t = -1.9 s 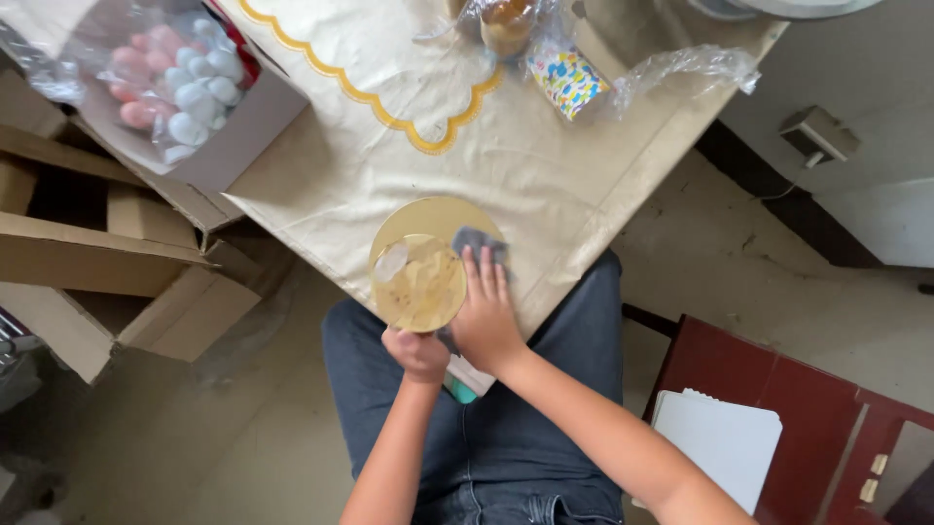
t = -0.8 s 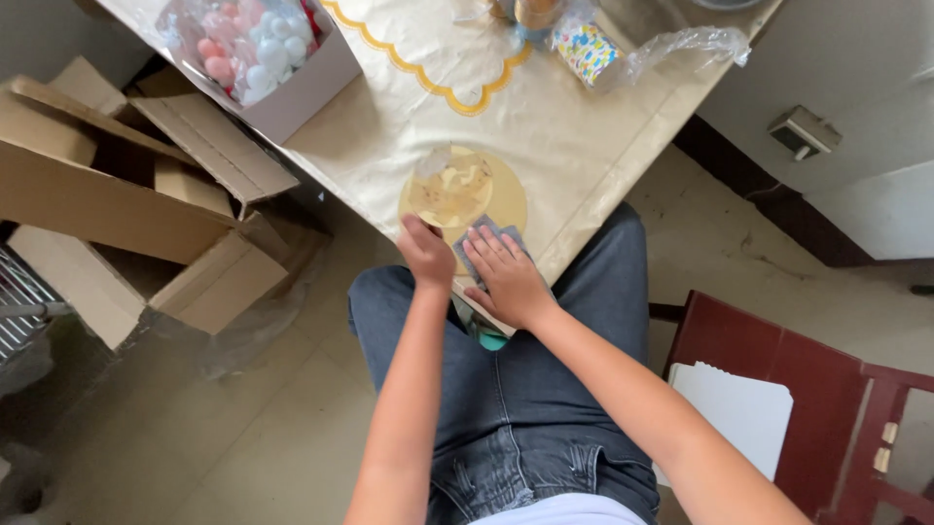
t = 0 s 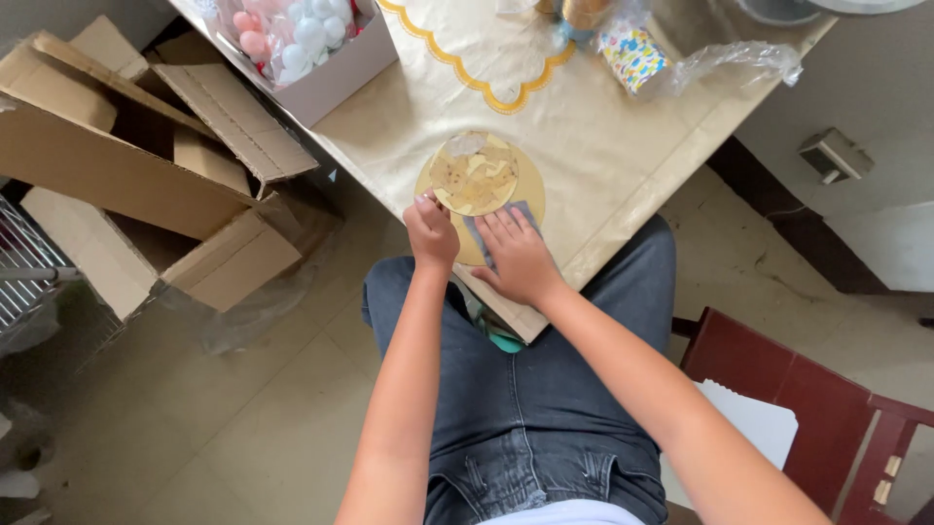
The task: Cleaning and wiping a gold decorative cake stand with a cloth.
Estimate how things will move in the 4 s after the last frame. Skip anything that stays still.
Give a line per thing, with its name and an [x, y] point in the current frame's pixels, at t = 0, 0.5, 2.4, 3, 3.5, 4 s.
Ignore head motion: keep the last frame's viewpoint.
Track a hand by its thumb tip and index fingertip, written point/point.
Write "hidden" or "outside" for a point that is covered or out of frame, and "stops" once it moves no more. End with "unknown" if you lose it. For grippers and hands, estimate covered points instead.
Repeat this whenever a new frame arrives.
gold two-tier cake stand: [477, 185] [475, 183] [407, 271] [415, 271] [427, 260] [460, 193]
gray cleaning cloth: [505, 236] [490, 233] [525, 173] [525, 173] [525, 173] [528, 203]
left hand: [421, 191]/[454, 185] [425, 189]/[453, 192] [429, 254]/[413, 246] [430, 245]/[407, 236] [433, 215]/[407, 206] [435, 220]/[416, 212]
right hand: [471, 259]/[486, 208] [456, 253]/[467, 201] unknown

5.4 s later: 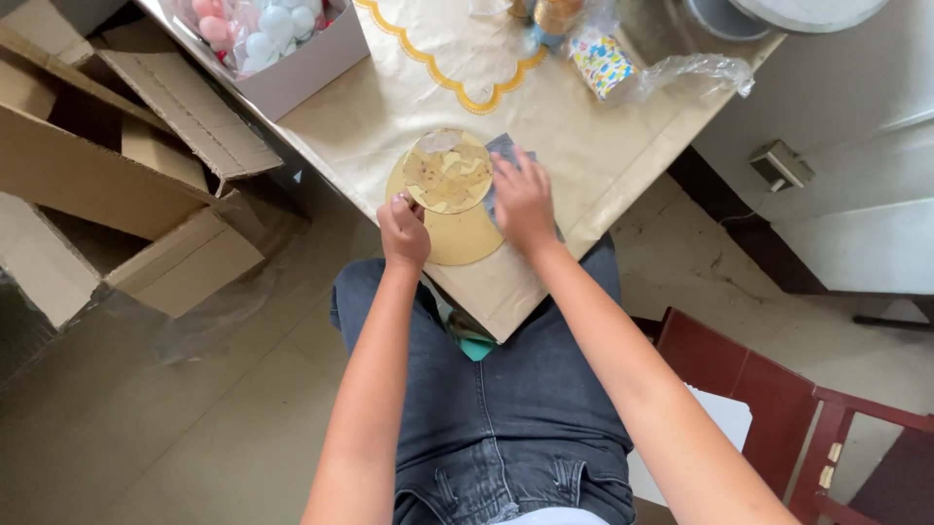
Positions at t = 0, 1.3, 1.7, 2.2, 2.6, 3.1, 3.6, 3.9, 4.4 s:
gray cleaning cloth: [511, 175] [491, 185] [476, 188] [483, 236] [484, 150] [391, 172] [489, 143] [513, 200] [497, 258]
left hand: [399, 193]/[432, 199] [393, 211]/[424, 203] [391, 214]/[419, 209] [393, 208]/[418, 215] [387, 211]/[417, 215] [393, 213]/[419, 218] [392, 210]/[420, 210] [393, 206]/[422, 195] [391, 198]/[421, 186]
right hand: [500, 196]/[493, 169] [421, 235]/[410, 204] [419, 232]/[402, 201] [413, 258]/[401, 219] [438, 193]/[433, 147] [391, 220]/[364, 191] [450, 172]/[447, 124] [459, 225]/[462, 189] [456, 288]/[456, 241]

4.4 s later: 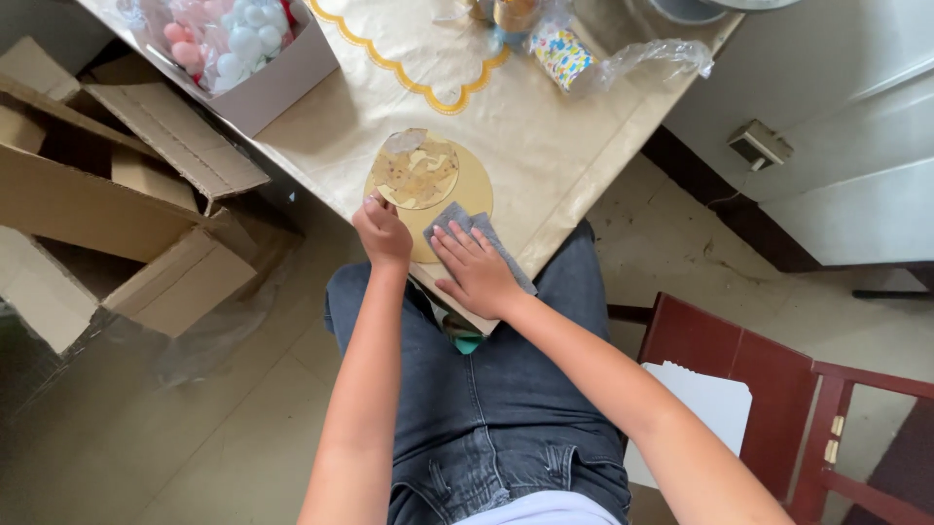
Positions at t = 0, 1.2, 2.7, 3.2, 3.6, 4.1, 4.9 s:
gray cleaning cloth: [473, 249] [419, 129] [445, 263] [418, 241] [373, 202] [436, 260] [408, 145]
left hand: [369, 199]/[398, 187] [389, 221]/[413, 207] [381, 215]/[406, 229] [386, 215]/[405, 231] [381, 219]/[409, 219] [385, 219]/[404, 236] [377, 217]/[399, 233]
right hand: [438, 283]/[434, 238] [384, 165]/[386, 118] [417, 315]/[408, 267] [405, 283]/[393, 248] [371, 271]/[356, 199] [421, 276]/[399, 224] [400, 183]/[389, 140]

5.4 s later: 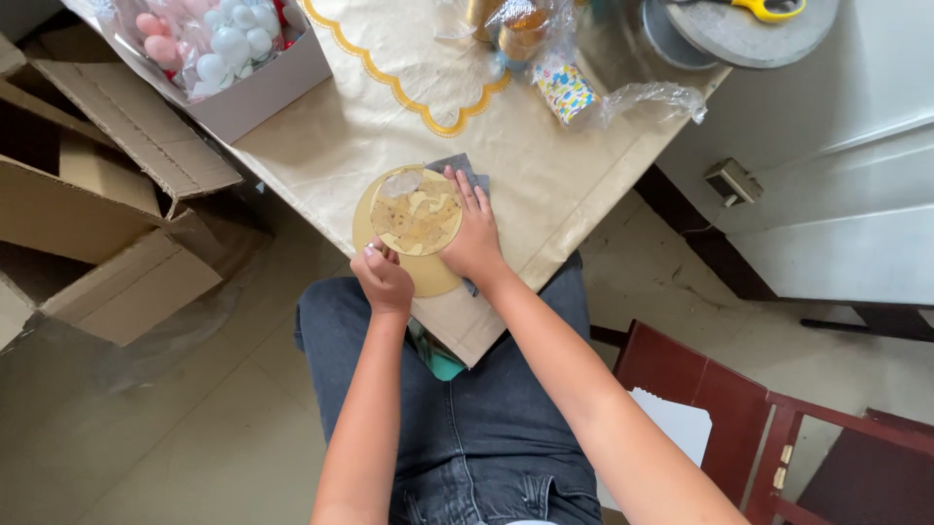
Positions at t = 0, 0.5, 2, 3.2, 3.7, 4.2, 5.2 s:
gray cleaning cloth: [467, 204] [469, 223] [449, 297] [470, 255] [470, 255] [470, 255] [474, 233]
left hand: [369, 246]/[395, 253] [368, 247]/[396, 233] [374, 243]/[396, 259] [364, 243]/[390, 248] [363, 241]/[386, 254] [362, 243]/[389, 254] [367, 249]/[396, 249]
right hand: [426, 228]/[434, 180] [426, 246]/[434, 203] [419, 333]/[429, 268] unknown

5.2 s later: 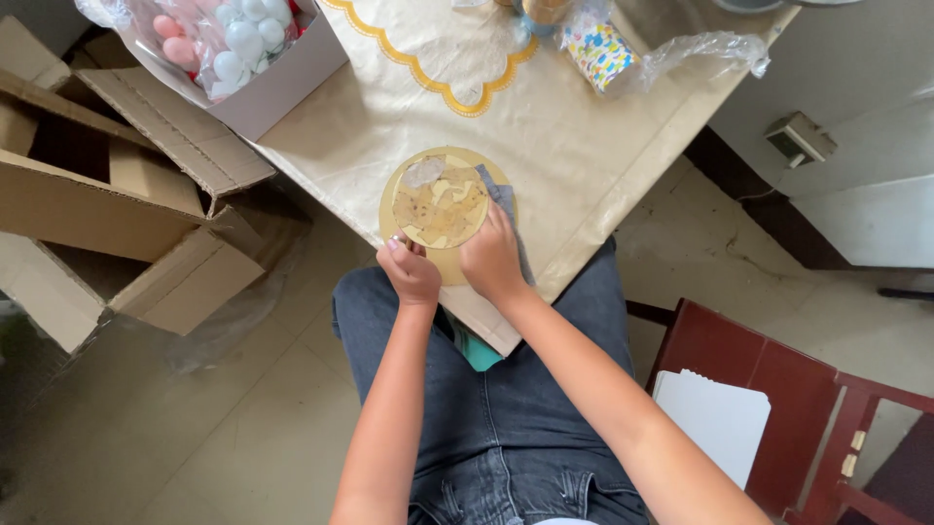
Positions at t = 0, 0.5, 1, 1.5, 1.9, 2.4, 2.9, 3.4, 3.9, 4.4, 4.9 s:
gold two-tier cake stand: [445, 209] [446, 208] [438, 210] [441, 215] [441, 211] [437, 213] [440, 212] [437, 209] [438, 211] [439, 212] [426, 198]
gray cleaning cloth: [502, 216] [486, 260] [482, 165] [499, 196] [485, 207] [466, 274] [461, 271] [496, 197] [410, 242] [470, 292] [528, 276]
left hand: [393, 237]/[422, 236] [392, 240]/[419, 251] [389, 235]/[417, 248] [391, 240]/[421, 224] [391, 239]/[421, 229] [390, 239]/[418, 218] [392, 238]/[420, 223] [392, 235]/[420, 235] [391, 240]/[419, 219] [391, 239]/[421, 238] [372, 218]/[393, 244]
right hand: [463, 231]/[458, 201] [415, 266]/[404, 242] [444, 188]/[452, 138] [459, 222]/[447, 190] [430, 217]/[425, 185] [411, 293]/[396, 259] [445, 298]/[431, 265] [467, 207]/[481, 157] [398, 252]/[397, 237] [454, 302]/[451, 260] [506, 287]/[515, 246]

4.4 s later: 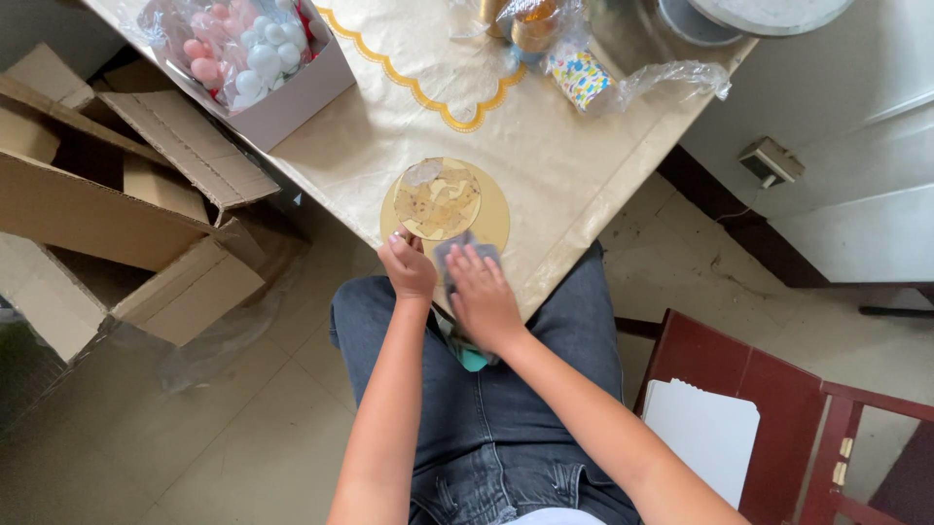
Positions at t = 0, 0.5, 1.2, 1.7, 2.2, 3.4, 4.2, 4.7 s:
gold two-tier cake stand: [441, 210] [430, 194] [392, 188] [354, 195] [430, 179] [422, 224] [420, 235] [447, 229]
gray cleaning cloth: [468, 286] [523, 272] [522, 264] [521, 264] [522, 261] [438, 252] [452, 198] [502, 206]
left hand: [396, 233]/[423, 235] [379, 210]/[398, 235] [328, 219]/[340, 241] [324, 236]/[322, 252] [374, 203]/[369, 219] [367, 254]/[383, 254] [381, 250]/[395, 255] [386, 236]/[397, 240]
right hand: [453, 295]/[451, 254] [502, 283]/[512, 243] [520, 275]/[508, 244] [518, 275]/[508, 245] [517, 277]/[509, 245] [454, 260]/[459, 214] [458, 224]/[481, 170] [522, 188]/[508, 167]

